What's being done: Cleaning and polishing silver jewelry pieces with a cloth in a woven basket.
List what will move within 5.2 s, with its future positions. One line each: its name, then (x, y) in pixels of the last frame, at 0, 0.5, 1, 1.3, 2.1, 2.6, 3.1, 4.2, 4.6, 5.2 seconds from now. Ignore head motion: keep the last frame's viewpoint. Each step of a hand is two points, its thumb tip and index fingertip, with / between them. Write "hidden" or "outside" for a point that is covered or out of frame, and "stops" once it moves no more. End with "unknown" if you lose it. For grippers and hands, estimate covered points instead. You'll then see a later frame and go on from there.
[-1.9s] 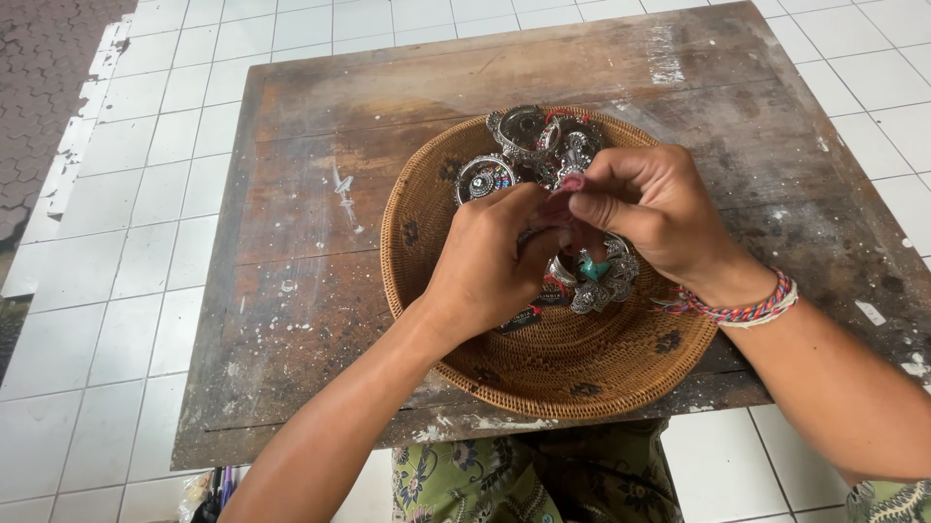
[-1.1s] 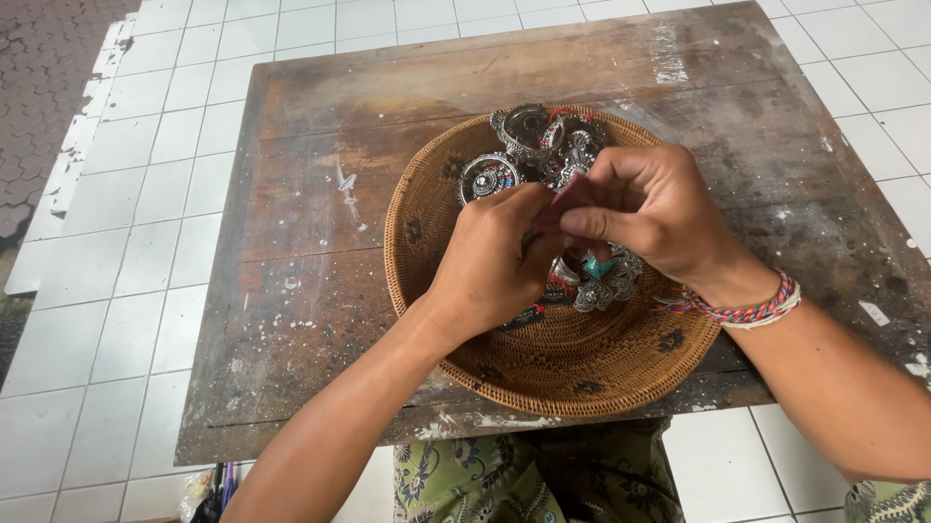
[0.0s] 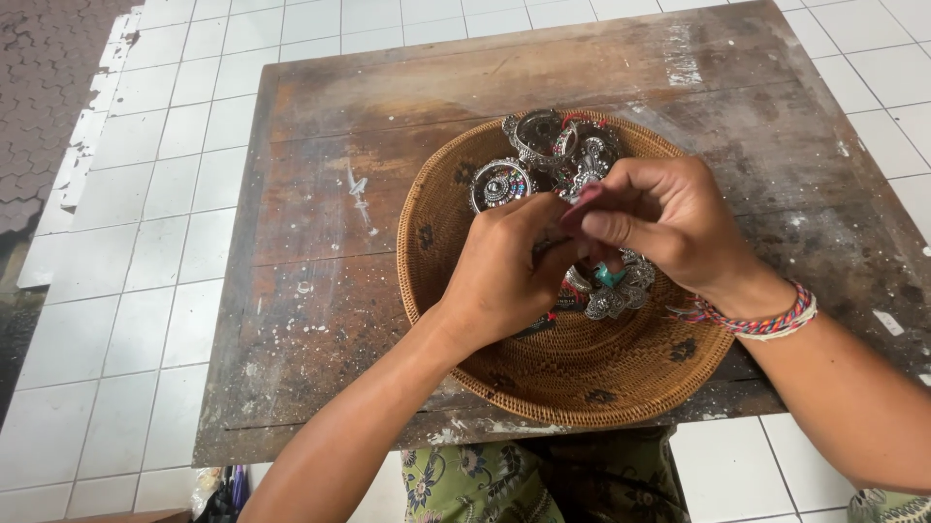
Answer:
maroon polishing cloth: (585, 208) (590, 216) (601, 199) (615, 178) (614, 185) (586, 200) (590, 241) (578, 264) (572, 251) (606, 179)
silver chain necklace with turquoise pendant: hidden hidden (588, 229) (586, 221) (574, 209) (546, 188) (569, 203) (563, 156) (552, 164) (575, 174)
left hand: (584, 248)/(579, 236) (569, 244)/(571, 239) (582, 238)/(579, 232) (578, 235)/(575, 227) (579, 231)/(565, 223) (561, 206)/(545, 206) (579, 220)/(560, 222) (583, 20)/(573, 71) (570, 48)/(560, 73) (583, 194)/(565, 193)
right hand: (585, 220)/(592, 229) (578, 238)/(593, 237) (594, 198)/(597, 217) (641, 161)/(617, 159) (633, 162)/(600, 182) (603, 209)/(572, 194) (568, 248)/(574, 252) (569, 258)/(579, 276) (558, 260)/(558, 263) (619, 190)/(596, 163)

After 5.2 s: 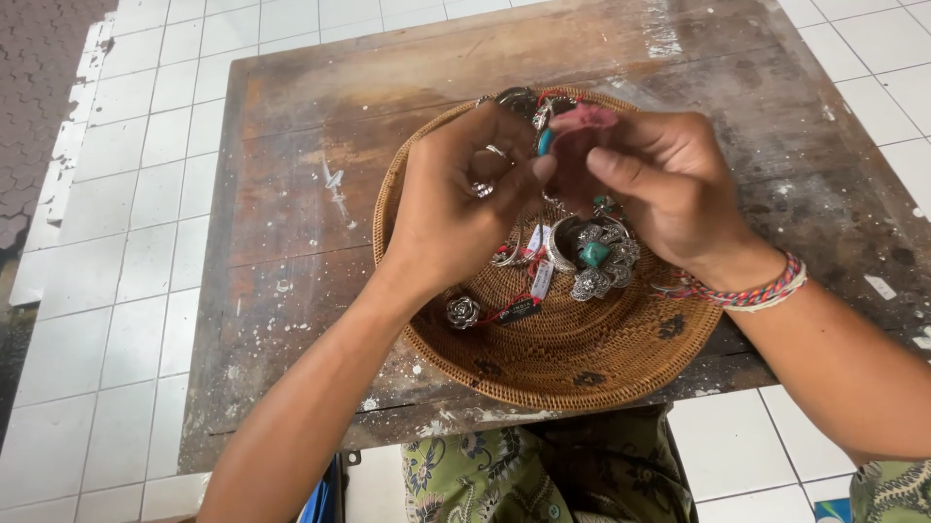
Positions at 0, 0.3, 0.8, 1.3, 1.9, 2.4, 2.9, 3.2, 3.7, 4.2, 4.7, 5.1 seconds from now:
maroon polishing cloth: (579, 150) (574, 143) (532, 179) (532, 159) (539, 205) (543, 217) (529, 242) (533, 252) (517, 259) (512, 251) (534, 172) (513, 122)
silver chain necklace with turquoise pendant: (544, 145) (533, 127) (518, 104) (496, 111) (524, 135) (480, 120) (425, 101) (430, 160) (406, 153) (424, 155) (466, 108) (528, 173)
left hand: (555, 166)/(535, 166) (545, 149)/(518, 149) (533, 117)/(517, 125) (514, 117)/(501, 136) (542, 150)/(526, 162) (495, 129)/(479, 149) (438, 104)/(435, 118) (395, 95)/(395, 114) (337, 77)/(339, 97) (375, 77)/(371, 96) (476, 125)/(467, 127) (546, 175)/(543, 104)
right hand: (593, 160)/(568, 134) (574, 156)/(553, 140) (533, 196)/(543, 174) (528, 161)/(537, 156) (521, 209)/(524, 199) (526, 225)/(536, 234) (524, 262)/(530, 255) (533, 267)/(540, 267) (523, 276)/(519, 267) (515, 247)/(523, 248) (560, 163)/(550, 172) (544, 177)/(533, 156)

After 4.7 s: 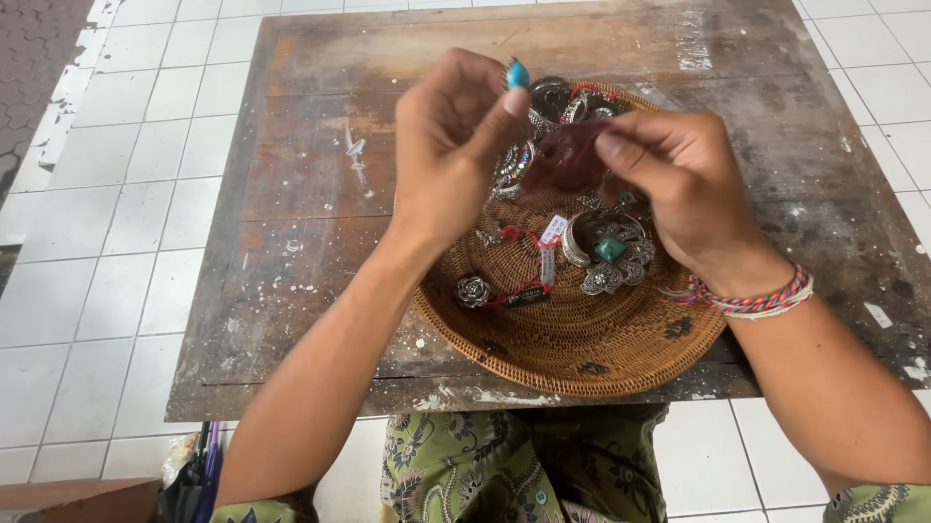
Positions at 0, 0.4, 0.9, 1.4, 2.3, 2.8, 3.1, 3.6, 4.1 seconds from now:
maroon polishing cloth: (569, 155) (562, 98) (583, 128) (579, 143) (576, 151) (576, 154) (576, 157) (568, 160) (564, 161)
silver chain necklace with turquoise pendant: (516, 78) (565, 153) (580, 155) (575, 146) hidden hidden hidden hidden hidden
left hand: (524, 97)/(514, 98) (585, 157)/(589, 87) (592, 164)/(586, 167) (569, 142)/(563, 165) (574, 145)/(574, 150) (578, 155)/(576, 158) (579, 155)/(593, 140) (585, 163)/(590, 157) (594, 159)/(576, 166)
right hand: (597, 149)/(585, 157) (585, 157)/(576, 135) (578, 160)/(597, 148) (600, 155)/(612, 145) (585, 162)/(583, 137) (598, 160)/(595, 125) (592, 162)/(600, 118) (590, 171)/(597, 126) (586, 173)/(590, 123)

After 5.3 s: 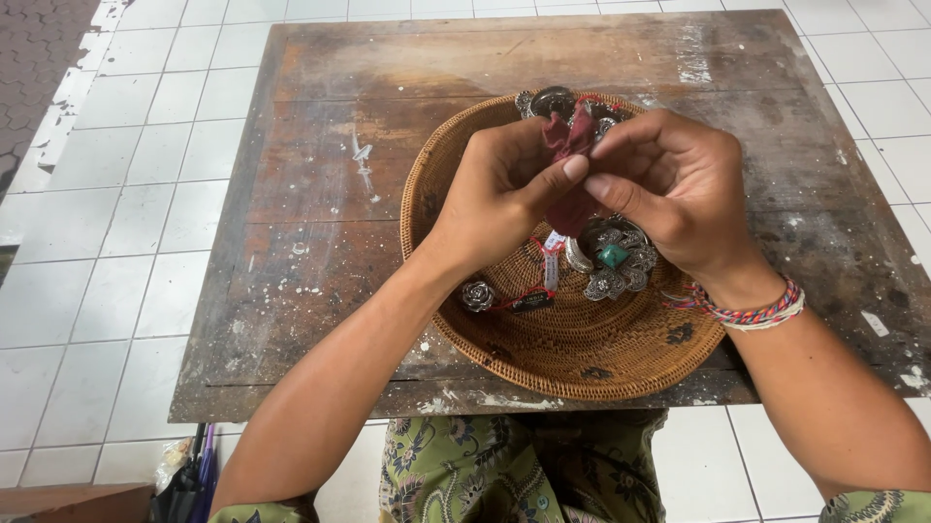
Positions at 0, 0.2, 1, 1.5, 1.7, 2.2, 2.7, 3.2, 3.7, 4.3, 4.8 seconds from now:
maroon polishing cloth: (570, 166) (567, 167) (571, 167) (570, 167) (569, 167) (578, 172) (576, 168) (563, 153) (554, 150) (568, 166) (563, 174)
left hand: (587, 165)/(588, 164) (598, 165)/(582, 177) (596, 170)/(577, 178) (589, 170)/(583, 175) (590, 170)/(576, 176) (593, 174)/(584, 181) (597, 169)/(577, 180) (578, 154)/(585, 142) (577, 147)/(578, 144) (593, 178)/(594, 170) (599, 173)/(579, 180)
right hand: (588, 182)/(600, 156) (584, 189)/(597, 161) (587, 182)/(596, 162) (585, 182)/(596, 160) (586, 180)/(595, 162) (593, 181)/(601, 158) (589, 183)/(599, 157) (610, 164)/(615, 134) (602, 170)/(602, 150) (591, 183)/(593, 131) (582, 193)/(589, 159)

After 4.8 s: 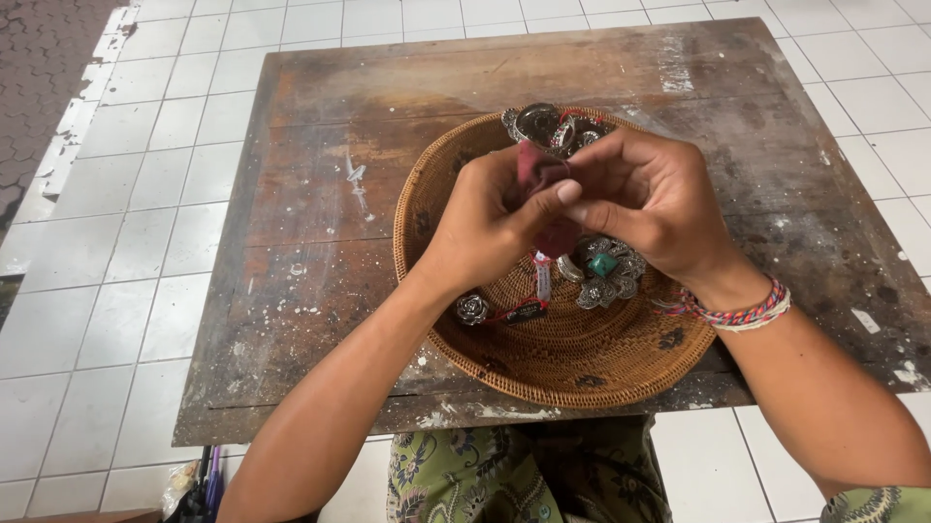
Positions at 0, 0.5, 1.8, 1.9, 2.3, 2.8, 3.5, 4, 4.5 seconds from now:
maroon polishing cloth: (545, 192) (556, 190) (585, 178) (586, 166) (590, 161) (586, 158) (605, 97) (612, 120) (588, 133)
silver chain necklace with turquoise pendant: hidden hidden hidden hidden (527, 238) (523, 224) (570, 113) (582, 121) hidden
left hand: (579, 190)/(561, 197) (582, 194)/(574, 196) (593, 191)/(598, 194) (590, 193)/(592, 191) (592, 175)/(591, 178) (588, 151)/(591, 176) (576, 83)/(579, 118) (577, 121)/(584, 132) (580, 135)/(603, 136)
right hand: (565, 209)/(570, 177) (575, 200)/(573, 179) (571, 179)/(581, 159) (580, 161)/(589, 151) (567, 177)/(588, 161) (578, 165)/(586, 140) (579, 98)/(588, 97) (579, 117)/(599, 121) (565, 133)/(589, 114)

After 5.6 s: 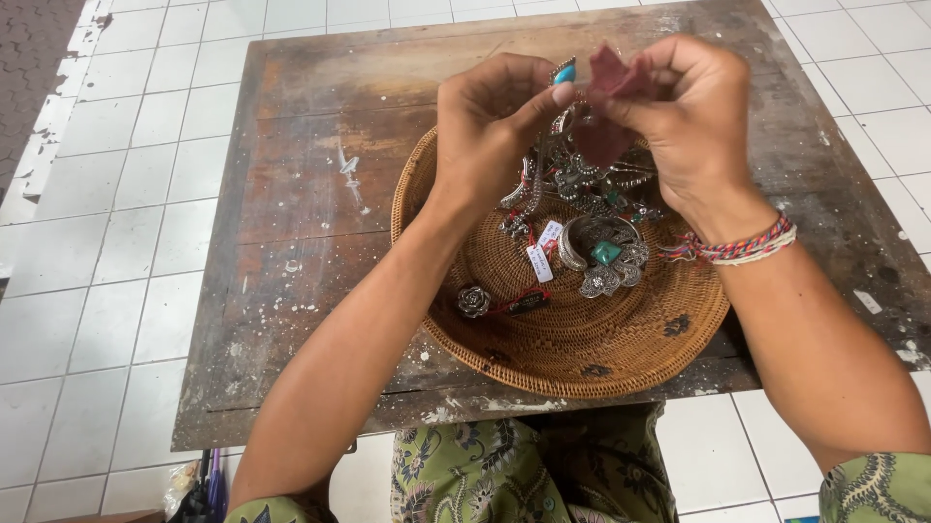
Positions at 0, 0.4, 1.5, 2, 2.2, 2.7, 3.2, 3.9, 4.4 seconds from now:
maroon polishing cloth: (608, 105) (615, 116) (579, 121) (607, 108) (609, 105) (586, 124) (588, 122) (589, 113) (586, 120)
silver chain necklace with turquoise pendant: (564, 77) (575, 85) (538, 69) (579, 92) (578, 92) (549, 75) (538, 66) (548, 70) (554, 75)
left hand: (572, 94)/(565, 81) (584, 100)/(574, 91) (555, 82)/(543, 84) (591, 116)/(579, 106) (590, 114)/(582, 107) (563, 87)/(552, 91) (553, 73)/(542, 84) (561, 81)/(550, 86) (567, 88)/(552, 88)
right hand: (581, 96)/(616, 80) (596, 73)/(599, 99) (593, 103)/(582, 95) (570, 100)/(590, 118) (578, 99)/(579, 94) (582, 141)/(574, 102) (605, 114)/(596, 100) (604, 94)/(593, 92) (606, 102)/(579, 97)

